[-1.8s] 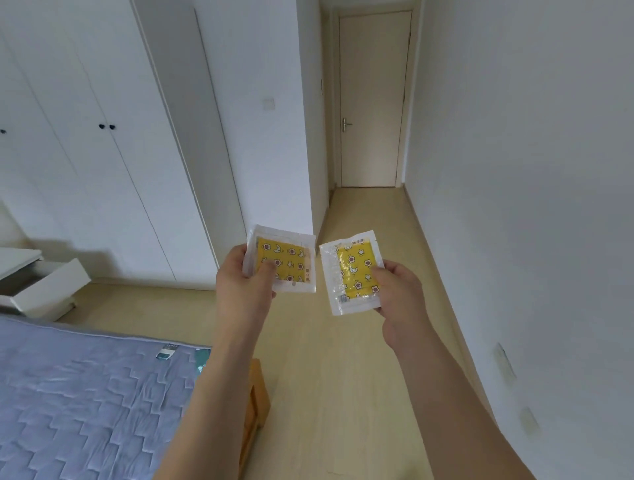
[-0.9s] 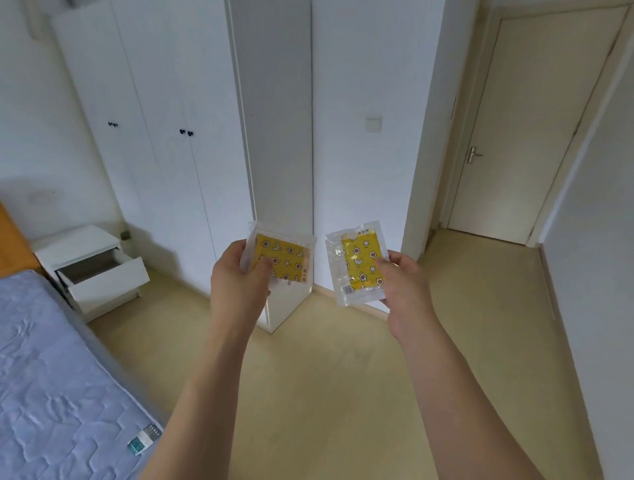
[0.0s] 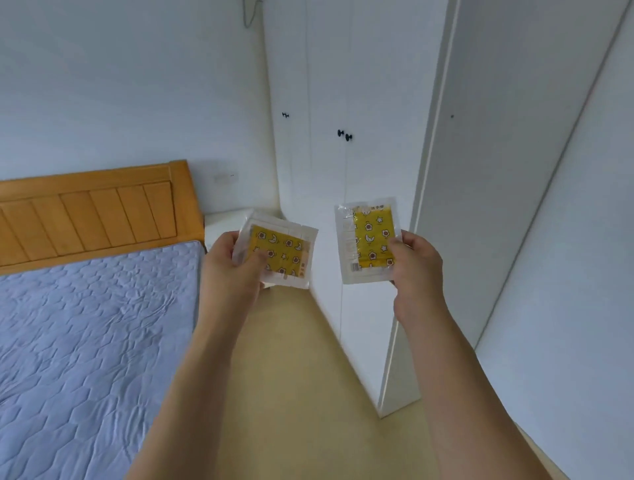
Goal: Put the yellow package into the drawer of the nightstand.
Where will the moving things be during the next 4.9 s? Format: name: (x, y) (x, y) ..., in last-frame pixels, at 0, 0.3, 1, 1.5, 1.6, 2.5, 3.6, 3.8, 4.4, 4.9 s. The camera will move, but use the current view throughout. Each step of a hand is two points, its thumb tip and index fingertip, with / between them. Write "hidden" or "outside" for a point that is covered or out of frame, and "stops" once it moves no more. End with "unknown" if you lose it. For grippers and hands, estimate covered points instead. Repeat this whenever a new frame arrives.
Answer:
yellow package with white border: (276, 250) (250, 204) (229, 156) (224, 152) (222, 153) (238, 249) (249, 277) stops
yellow package with white border: (371, 240) (308, 191) (260, 149) (245, 146) (242, 152) (251, 250) (258, 273) (257, 270) (249, 244) (241, 217)
left hand: (259, 252)/(259, 241) (238, 210)/(238, 204) (222, 160)/(221, 156) (217, 155)/(217, 153) (216, 156)/(216, 154) (234, 247)/(237, 249) (244, 276)/(246, 276) (244, 275)/(246, 273) (241, 259)/(239, 256) (205, 207)/(198, 203)
right hand: (392, 242)/(387, 230) (325, 198)/(321, 191) (269, 162)/(266, 158) (253, 160)/(250, 156) (250, 165)/(247, 161) (255, 249)/(253, 250) (257, 272)/(261, 272) (256, 269)/(258, 273) (249, 256)/(250, 256) (223, 209)/(220, 208)

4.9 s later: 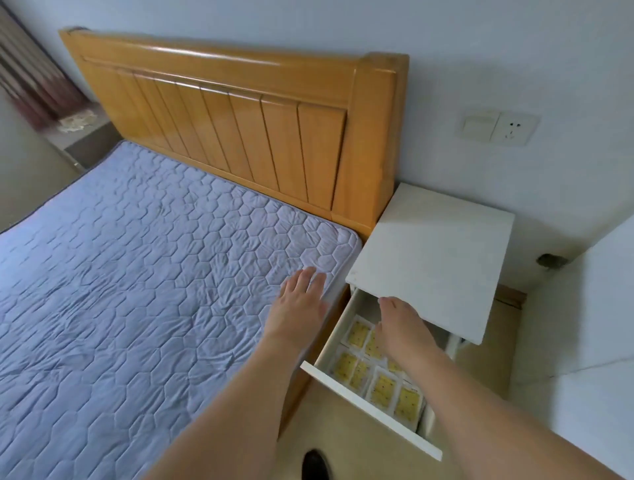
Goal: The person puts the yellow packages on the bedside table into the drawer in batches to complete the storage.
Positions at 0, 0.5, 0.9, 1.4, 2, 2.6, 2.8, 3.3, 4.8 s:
left hand: (327, 297)/(322, 267) outside unknown
right hand: (379, 319)/(379, 298) (109, 280)/(109, 247) unknown

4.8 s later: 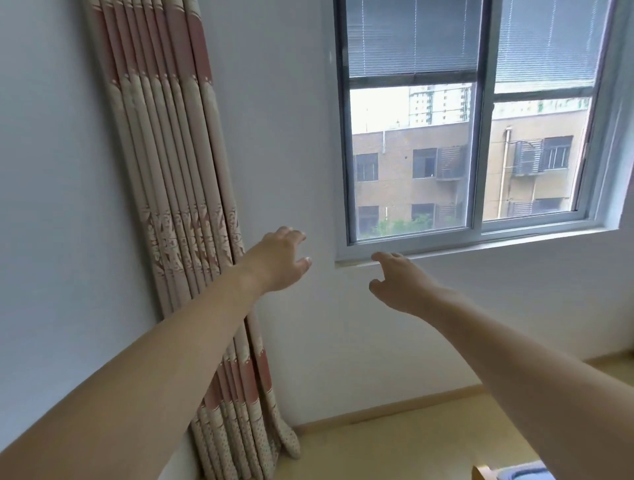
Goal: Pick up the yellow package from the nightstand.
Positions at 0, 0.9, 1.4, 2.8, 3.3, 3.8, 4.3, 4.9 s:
left hand: (309, 259)/(301, 235) (427, 229)/(432, 218) (498, 208)/(504, 200) outside outside outside outside outside
right hand: (375, 279)/(374, 257) (449, 236)/(454, 229) (525, 221)/(532, 216) outside outside outside outside outside

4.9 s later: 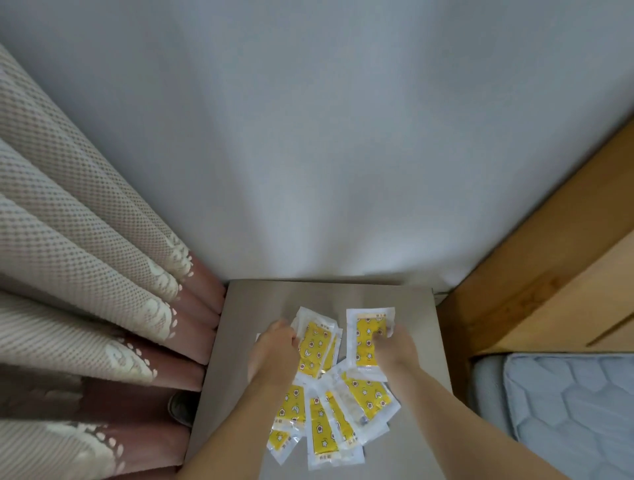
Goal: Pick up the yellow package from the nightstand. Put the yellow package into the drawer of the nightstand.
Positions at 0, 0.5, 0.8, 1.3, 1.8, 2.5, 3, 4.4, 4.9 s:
yellow package with white border: (315, 346) (441, 311) hidden hidden hidden hidden hidden hidden hidden
yellow package with white border: (371, 339) outside hidden hidden hidden hidden hidden hidden hidden
left hand: (293, 332)/(294, 341) (391, 301)/(394, 285) unknown
right hand: (380, 334)/(381, 331) outside unknown

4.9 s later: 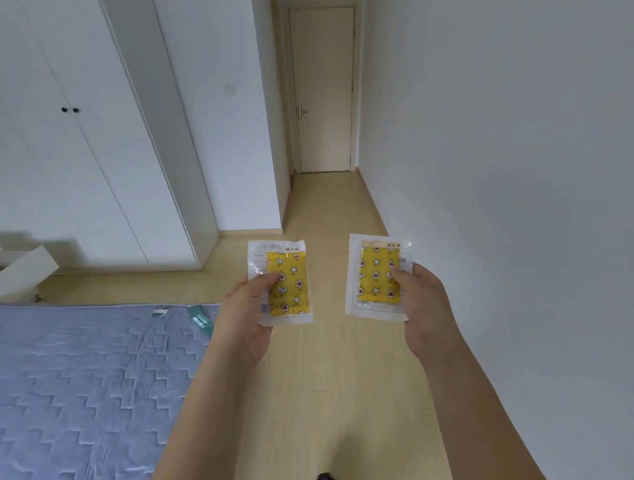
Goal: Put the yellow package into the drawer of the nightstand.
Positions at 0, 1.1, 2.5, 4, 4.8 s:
yellow package with white border: (284, 283) (216, 143) (61, 151) outside outside
yellow package with white border: (378, 276) (246, 131) (79, 132) outside (9, 284)
left hand: (279, 279)/(283, 267) (213, 141)/(212, 139) (59, 150)/(55, 149) outside outside
right hand: (392, 272)/(382, 263) (250, 136)/(246, 133) (78, 139)/(75, 138) (0, 260)/outside (15, 282)/(10, 286)

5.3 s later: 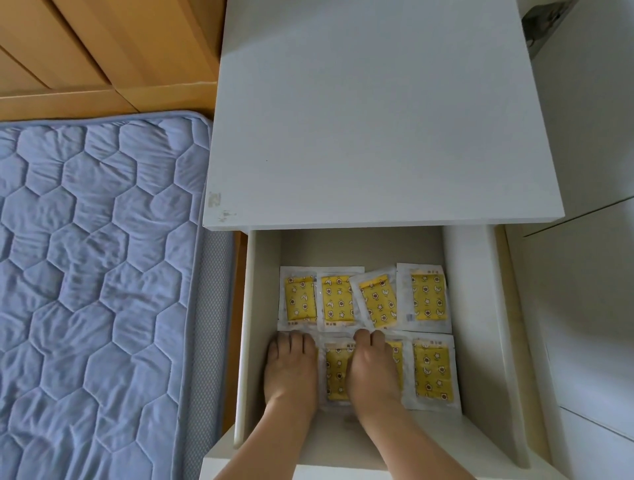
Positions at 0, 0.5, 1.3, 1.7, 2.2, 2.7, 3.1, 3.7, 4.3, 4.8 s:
yellow package with white border: (341, 371) (339, 384) hidden hidden hidden hidden hidden hidden hidden hidden
left hand: (301, 370)/(303, 328) (290, 363)/(297, 324) unknown
right hand: (366, 363)/(358, 332) (362, 350)/(366, 312) unknown

